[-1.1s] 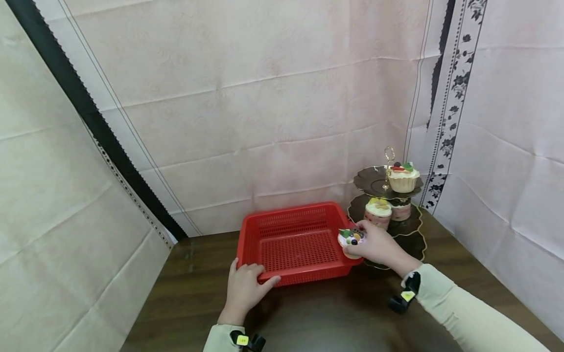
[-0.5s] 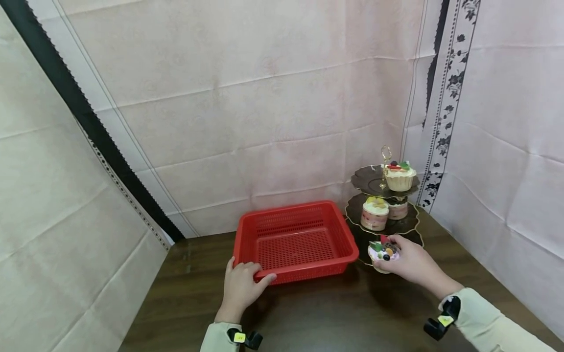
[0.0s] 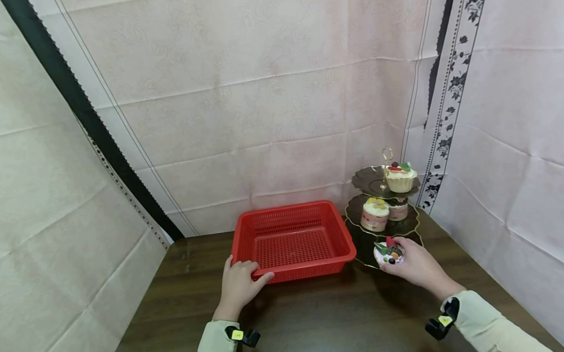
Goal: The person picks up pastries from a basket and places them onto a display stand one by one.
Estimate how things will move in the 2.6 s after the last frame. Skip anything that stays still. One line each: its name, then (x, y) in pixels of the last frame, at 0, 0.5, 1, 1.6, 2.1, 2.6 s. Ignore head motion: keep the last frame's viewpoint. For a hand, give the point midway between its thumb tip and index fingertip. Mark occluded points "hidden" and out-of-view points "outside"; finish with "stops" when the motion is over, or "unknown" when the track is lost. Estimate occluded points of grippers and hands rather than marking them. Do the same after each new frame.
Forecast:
small white cake with mixed fruit topping: (389, 254) (390, 256) (386, 247) (382, 249) stops
right hand: (384, 253) (385, 254) (380, 245) (379, 246) stops

